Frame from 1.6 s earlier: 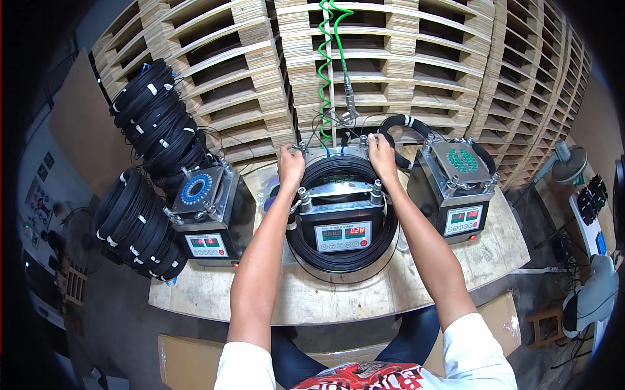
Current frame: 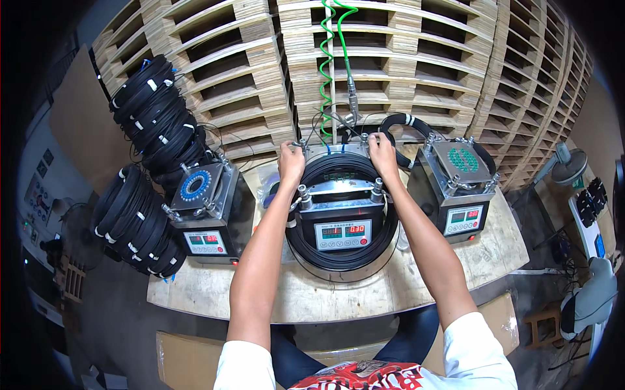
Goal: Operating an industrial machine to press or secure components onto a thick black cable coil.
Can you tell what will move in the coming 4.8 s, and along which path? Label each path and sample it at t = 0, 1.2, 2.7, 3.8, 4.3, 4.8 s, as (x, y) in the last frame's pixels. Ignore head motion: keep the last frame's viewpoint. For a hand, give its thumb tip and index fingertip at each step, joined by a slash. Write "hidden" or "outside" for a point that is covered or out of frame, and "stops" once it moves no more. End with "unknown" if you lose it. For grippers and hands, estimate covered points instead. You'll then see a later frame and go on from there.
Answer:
left hand: (297, 147)/(288, 142) (293, 148)/(291, 143) (288, 150)/(287, 143) (298, 148)/(284, 135) (298, 134)/(302, 138) (303, 132)/(306, 136)
right hand: (371, 135)/(372, 136) (370, 140)/(371, 134) (364, 129)/(363, 134) (376, 128)/(374, 121) (392, 158)/(390, 146) (389, 159)/(386, 151)

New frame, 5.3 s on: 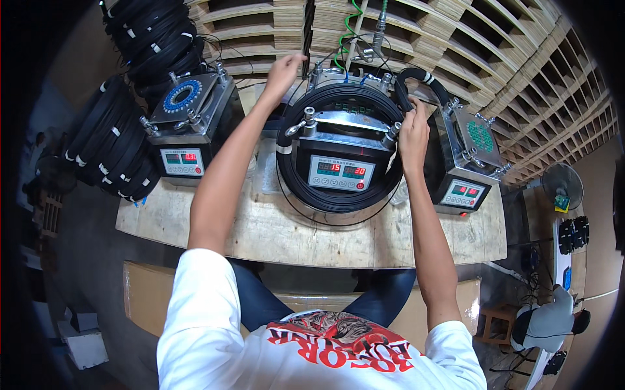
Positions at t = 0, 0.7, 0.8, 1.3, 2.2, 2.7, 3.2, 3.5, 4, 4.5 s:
left hand: (301, 56)/(309, 63) (299, 119)/(294, 116) (302, 121)/(296, 118) (312, 139)/(300, 122) (315, 138)/(300, 111) (312, 141)/(297, 113) (311, 141)/(297, 115) (313, 141)/(298, 114) (286, 113)/(289, 108) (336, 85)/(340, 76)
right hand: (414, 112)/(413, 101) (413, 112)/(412, 101) (414, 113)/(413, 102) (409, 125)/(418, 128) (381, 143)/(390, 149) (412, 75)/(411, 73) (363, 91)/(365, 88) (363, 86)/(363, 77) (377, 78)/(381, 79) (400, 83)/(404, 87)

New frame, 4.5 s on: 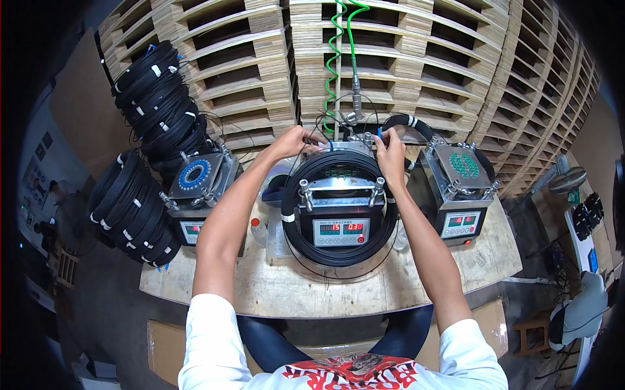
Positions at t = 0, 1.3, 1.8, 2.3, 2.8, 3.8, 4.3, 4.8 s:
black cable coil with white tape and blue connectors: (339, 208) (344, 209) (344, 214) (343, 211) (339, 211) (346, 214) (339, 304) (339, 310)
left hand: (322, 151)/(324, 142) (264, 155)/(268, 146) (252, 145)/(254, 140) (238, 168)/(241, 164) (263, 220)/(273, 190) (289, 202)/(278, 189) (288, 291)/(280, 278) (297, 298)/(288, 291)
right hand: (376, 137)/(381, 139) (396, 139)/(397, 134) (424, 160)/(422, 149) (441, 164)/(438, 158) (412, 195)/(404, 179) (399, 192)/(401, 179) (396, 280)/(399, 267) (382, 288)/(389, 285)

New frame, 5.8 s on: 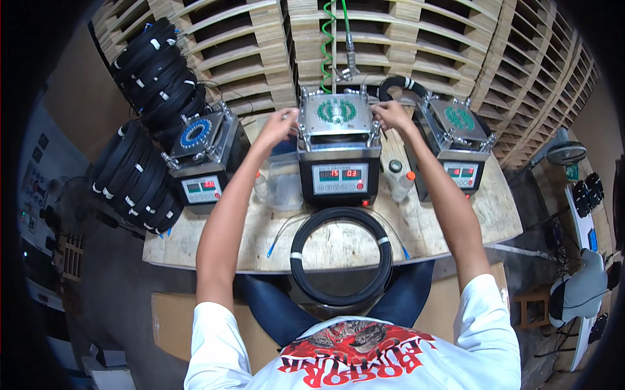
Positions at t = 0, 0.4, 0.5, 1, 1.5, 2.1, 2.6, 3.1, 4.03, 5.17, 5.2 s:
square metal plate with green connectors: (337, 112) (325, 101) (324, 93) (298, 88) (288, 84) (291, 84) stops
metal spray gun on green hose: (351, 63) (351, 63) (351, 63) (351, 63) (351, 63) (339, 62) (365, 83) (357, 90) (351, 86) (338, 82) (342, 82)
left hand: (294, 113)/(295, 114) (301, 106)/(300, 102) (300, 109)/(298, 100) (293, 110)/(287, 115) (281, 103)/(282, 109) (278, 107)/(280, 110) (285, 103)/(285, 107) (283, 103)/(284, 108) (285, 112)/(283, 110) (288, 108)/(285, 109) (289, 107)/(284, 108)
right hand: (366, 109)/(364, 115) (356, 90)/(354, 95) (347, 79)/(344, 85) (302, 63)/(300, 73) (352, 63)/(355, 62) (328, 65)/(333, 63) (357, 90)/(356, 89) (348, 99)/(348, 99) (341, 90)/(341, 90) (334, 81)/(332, 79) (336, 84)/(334, 83)

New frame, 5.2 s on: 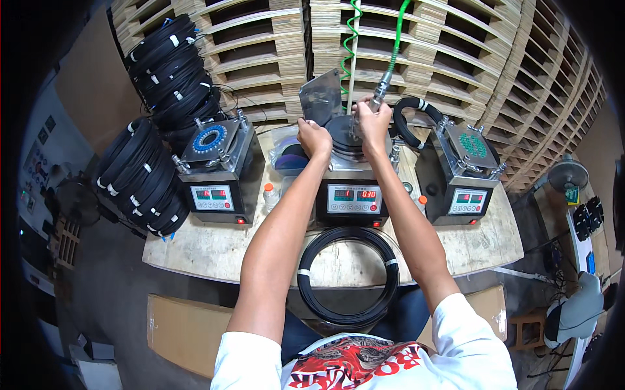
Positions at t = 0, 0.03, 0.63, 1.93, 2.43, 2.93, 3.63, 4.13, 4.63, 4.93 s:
metal spray gun on green hose: (374, 104) (377, 105) (413, 117) (403, 109) (410, 116) (417, 116) (386, 69) (373, 76) stops
round black polishing pad: (345, 132) (345, 132) (357, 135) (347, 109) (358, 126) (354, 133) (359, 134) (358, 134) (352, 134) (352, 134)
left hand: (313, 122)/(309, 122) (313, 121)/(308, 121) (346, 144)/(358, 129) (339, 113)/(339, 94) (341, 135)/(363, 127) (351, 143)/(354, 136) (350, 132)/(350, 126) (349, 133)/(350, 125) (342, 129)/(344, 126) (333, 118)/(338, 114)
right hand: (363, 100)/(361, 98) (365, 103)/(362, 102) (398, 116)/(395, 114) (386, 102)/(384, 100) (393, 112)/(392, 110) (400, 114)/(398, 110) (372, 67)/(372, 66) (362, 76)/(372, 71) (387, 86)/(380, 78) (426, 158)/(423, 148)

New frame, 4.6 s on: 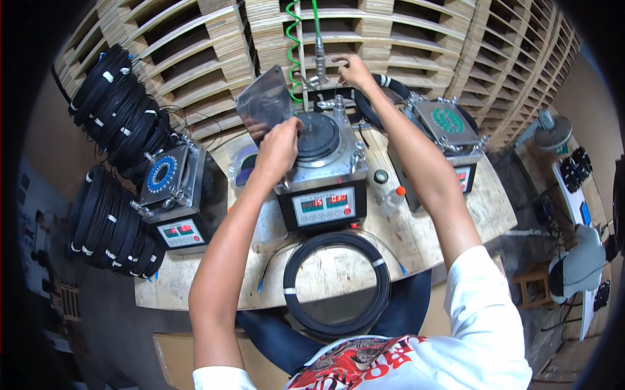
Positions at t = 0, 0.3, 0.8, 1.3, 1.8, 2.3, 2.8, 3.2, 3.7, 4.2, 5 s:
square metal plate with green connectors: (265, 101) (265, 101) (267, 99) (261, 100) (257, 103) (259, 102) (263, 99) (262, 100) (262, 102) (254, 107) (277, 115)
clear bottle with orange cap: (393, 202) (393, 202) (392, 199) (343, 123) (284, 135) (309, 114) (353, 111) (391, 186) (392, 202) (388, 207) (388, 207)
left hand: (295, 131)/(297, 127) (281, 122)/(287, 116) (263, 125)/(260, 116) (263, 133)/(257, 122) (265, 134)/(257, 121) (266, 132)/(258, 120) (265, 134)/(257, 121) (259, 133)/(252, 120) (263, 136)/(254, 122) (245, 134)/(242, 129) (265, 134)/(267, 126)
right hand: (340, 70)/(330, 62) (395, 144)/(390, 133) (380, 200)/(391, 187) (361, 124)/(345, 106) (293, 120)/(295, 119) (315, 100)/(317, 99) (350, 124)/(353, 100) (378, 183)/(388, 171) (381, 200)/(392, 189) (403, 170)/(397, 147) (286, 81)/(298, 83)

